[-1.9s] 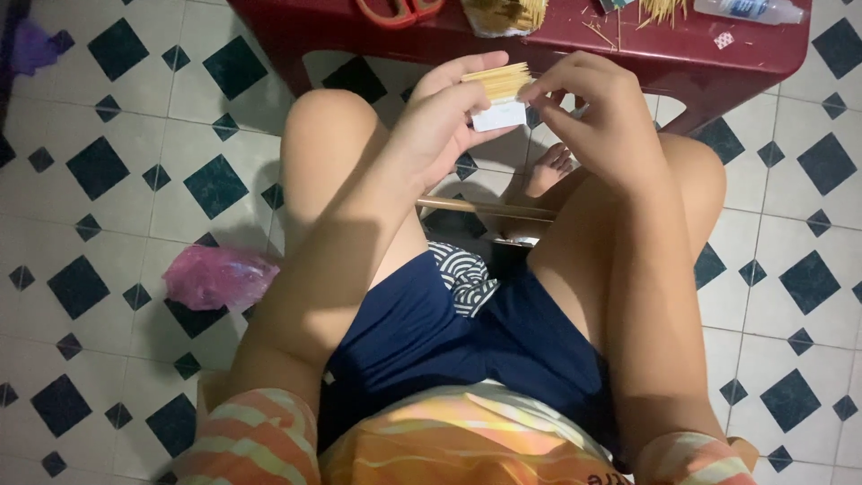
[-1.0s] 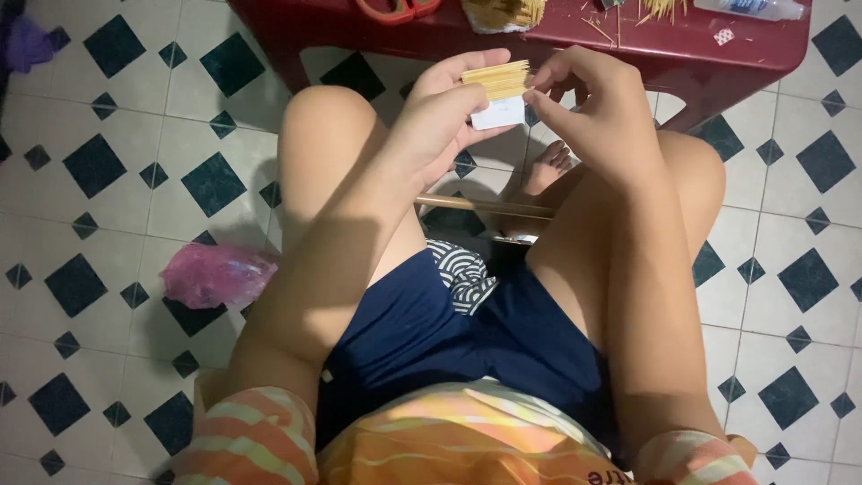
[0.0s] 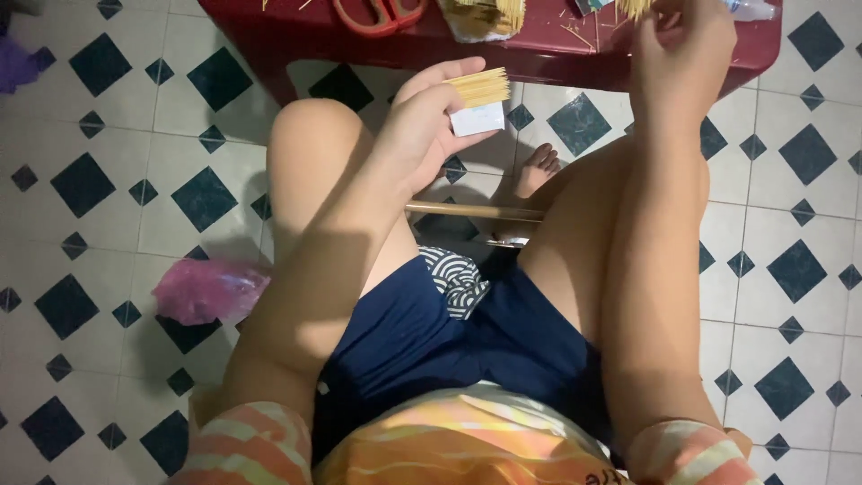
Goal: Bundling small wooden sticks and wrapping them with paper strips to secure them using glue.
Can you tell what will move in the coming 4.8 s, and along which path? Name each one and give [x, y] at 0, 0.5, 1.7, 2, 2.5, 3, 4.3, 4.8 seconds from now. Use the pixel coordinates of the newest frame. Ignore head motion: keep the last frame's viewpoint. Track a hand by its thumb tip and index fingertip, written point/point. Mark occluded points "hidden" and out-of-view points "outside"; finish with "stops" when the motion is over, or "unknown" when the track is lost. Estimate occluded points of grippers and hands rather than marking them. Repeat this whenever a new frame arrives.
left hand: [460, 105]/[482, 64] [460, 97]/[482, 68] [450, 68]/[484, 60] [459, 81]/[483, 60] [465, 109]/[483, 60] [464, 104]/[482, 59] [468, 90]/[482, 62] [464, 89]/[479, 63]
right hand: [663, 26]/[656, 20] [673, 16]/[667, 17] [498, 102]/[503, 100] [500, 102]/[501, 101] [510, 105]/[506, 106] [510, 101]/[512, 103] [666, 8]/[660, 24] [646, 8]/[641, 23]

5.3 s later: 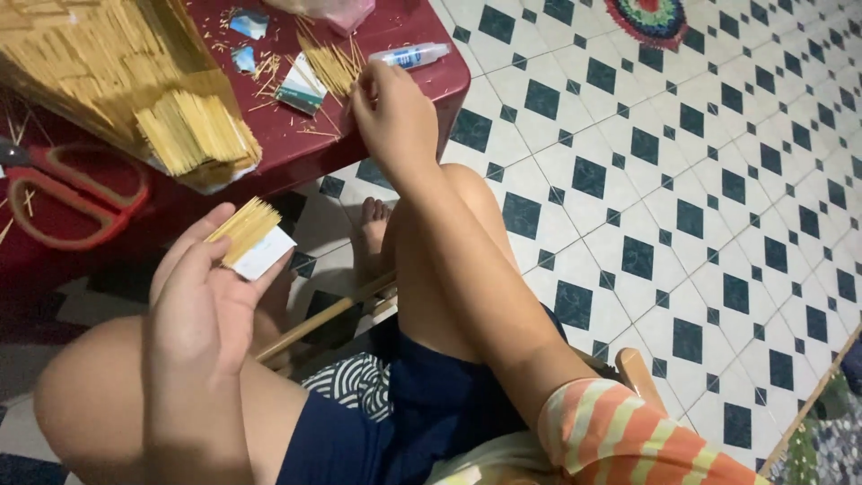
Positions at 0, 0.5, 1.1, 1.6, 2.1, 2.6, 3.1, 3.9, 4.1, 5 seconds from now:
left hand: [226, 245]/[230, 209] [222, 246]/[229, 210] [216, 244]/[225, 211] [216, 243]/[226, 214] [213, 242]/[221, 212] [210, 240]/[222, 212] [210, 240]/[221, 213] [209, 239]/[221, 212] [215, 237]/[225, 212] [201, 237]/[227, 213]
right hand: [355, 85]/[361, 94] [356, 89]/[363, 98] [356, 89]/[362, 97] [359, 92]/[362, 98] [357, 94]/[363, 99] [352, 95]/[362, 100] [351, 93]/[358, 102] [351, 94]/[356, 99] [353, 102]/[353, 94] [356, 66]/[361, 76]

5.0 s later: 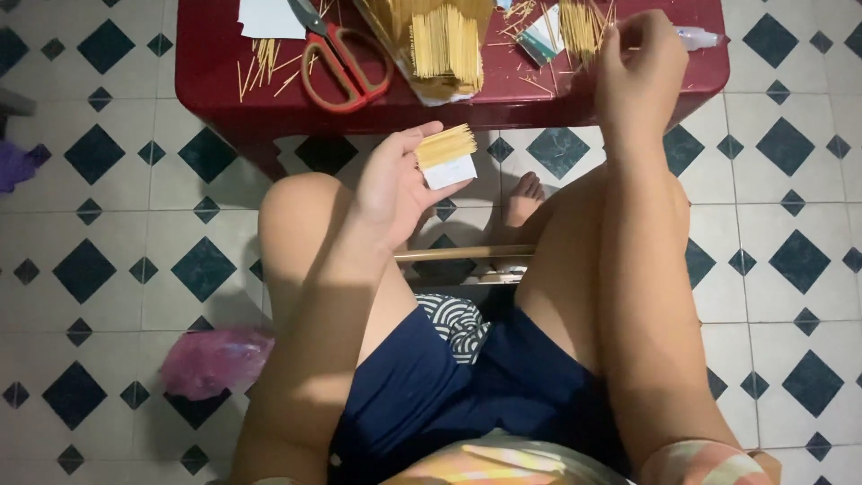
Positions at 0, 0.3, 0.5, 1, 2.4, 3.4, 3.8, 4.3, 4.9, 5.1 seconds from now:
left hand: [417, 138]/[440, 128] [417, 139]/[441, 128] [416, 135]/[440, 125] [411, 131]/[439, 119] [429, 166]/[442, 118] [429, 162]/[438, 119] [432, 162]/[443, 117] [429, 155]/[447, 116] [420, 141]/[439, 117] [419, 138]/[440, 117]
right hand: [617, 31]/[617, 42] [617, 65]/[610, 61] [620, 65]/[611, 61] [485, 141]/[486, 145] [481, 146]/[481, 145] [504, 115]/[508, 110] [467, 148]/[485, 127] [467, 149]/[482, 128] [608, 72]/[609, 68] [596, 66]/[596, 68]

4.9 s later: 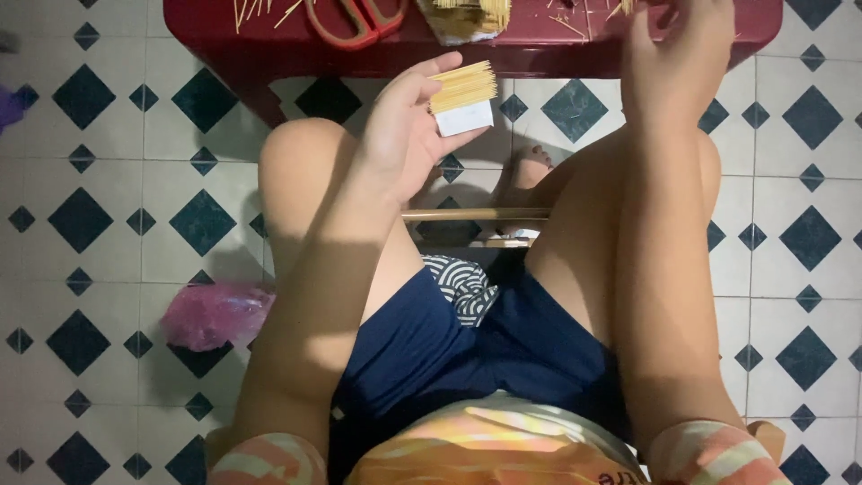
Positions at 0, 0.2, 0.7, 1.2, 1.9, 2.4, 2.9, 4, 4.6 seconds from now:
left hand: [437, 85]/[458, 60] [436, 82]/[460, 60] [435, 83]/[459, 62] [436, 81]/[459, 61] [435, 78]/[459, 61] [433, 78]/[459, 61] [432, 77]/[458, 61] [422, 71]/[465, 58] [449, 98]/[466, 55]
right hand: [652, 13]/[654, 9] [638, 7]/[637, 10] [666, 7]/[666, 1] outside/[693, 6] outside/[669, 12] outside/[673, 16] [669, 17]/[657, 23] [532, 76]/[541, 89] [507, 90]/[508, 101]

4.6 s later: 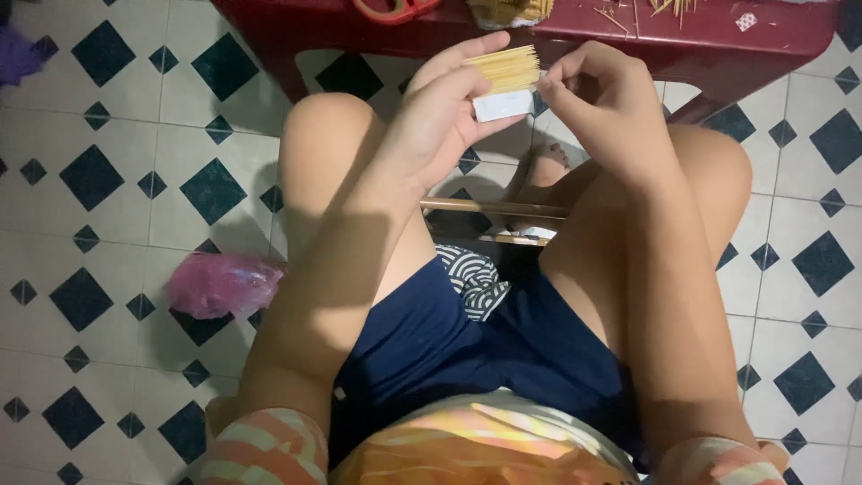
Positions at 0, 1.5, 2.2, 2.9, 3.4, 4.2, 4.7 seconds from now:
left hand: [485, 82]/[506, 38] [484, 76]/[511, 39] [474, 68]/[502, 39] [488, 59]/[498, 29] [496, 61]/[504, 29] [507, 73]/[516, 47] [505, 73]/[516, 51]
right hand: [546, 79]/[546, 91] [533, 84]/[541, 95] [552, 69]/[542, 82] [549, 76]/[532, 7] [544, 79]/[531, 18] [533, 71]/[538, 59] [535, 74]/[543, 64]

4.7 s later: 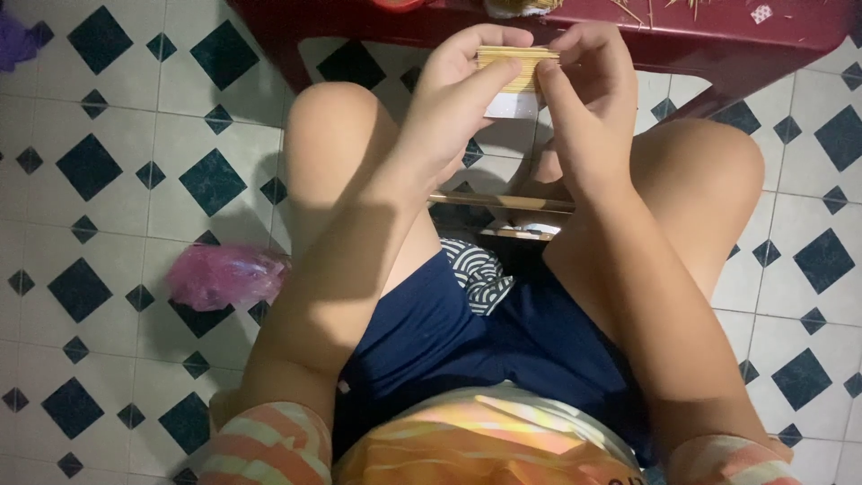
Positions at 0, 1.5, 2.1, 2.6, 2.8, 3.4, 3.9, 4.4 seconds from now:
bundle of wooden toothpicks on white paper strip: [515, 79] [540, 78] [533, 77] [517, 78] stops
left hand: [517, 63]/[529, 40] [517, 51]/[533, 45] [516, 68]/[524, 44] [497, 72]/[517, 43] [492, 67]/[514, 43] [487, 49]/[515, 40] [499, 60]/[518, 42] [503, 101]/[523, 42]
right hand: [548, 64]/[557, 54] [577, 46]/[579, 49] outside/[724, 4] outside [715, 9]/outside [598, 59]/[596, 69] [570, 84]/[561, 78] [555, 86]/[568, 80]

